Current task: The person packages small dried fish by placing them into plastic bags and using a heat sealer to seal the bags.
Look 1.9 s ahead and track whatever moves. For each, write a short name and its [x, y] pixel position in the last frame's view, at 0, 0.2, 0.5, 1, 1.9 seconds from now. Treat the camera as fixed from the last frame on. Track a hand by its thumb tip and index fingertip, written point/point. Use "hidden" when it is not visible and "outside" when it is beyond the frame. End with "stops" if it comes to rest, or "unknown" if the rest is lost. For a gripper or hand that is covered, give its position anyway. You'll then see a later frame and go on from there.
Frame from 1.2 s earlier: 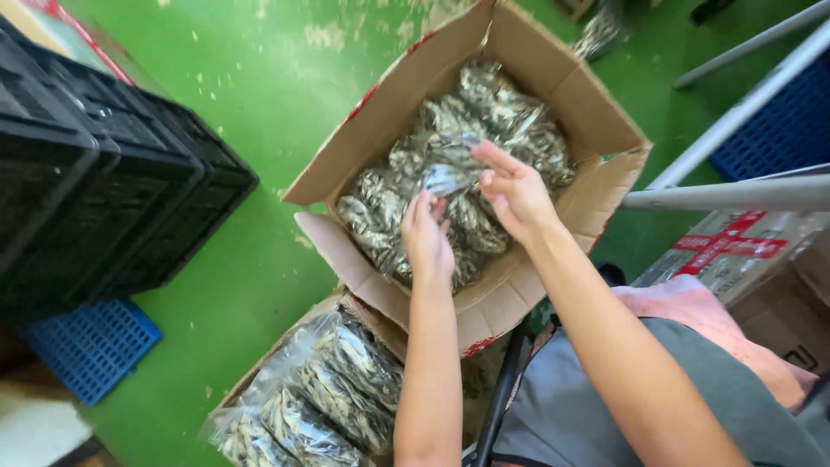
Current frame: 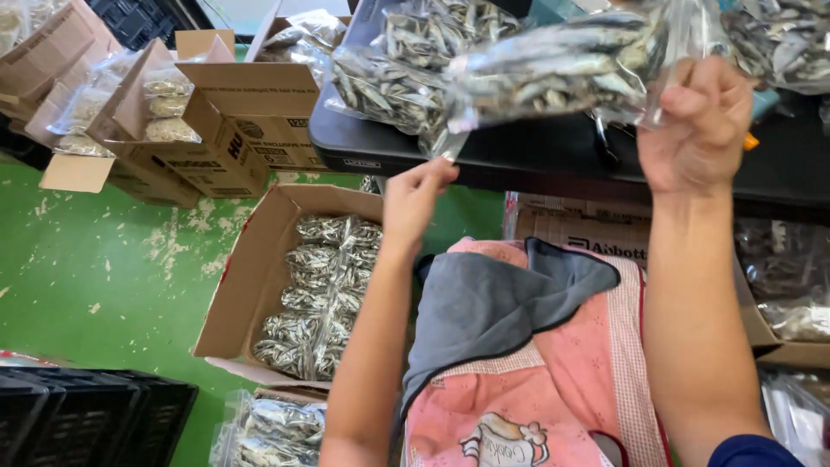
clear plastic bag of dried fish: [564, 67] [571, 147] [495, 279] [480, 287] [469, 290]
left hand: [446, 175]/[456, 170] [410, 162]/[418, 167] [483, 226]/[491, 221] [468, 235]/[466, 242] [455, 239]/[445, 249]
right hand: [665, 95]/[705, 118] [670, 136]/[720, 142] [512, 248]/[536, 234] [506, 237]/[485, 238] [468, 261]/[482, 245]

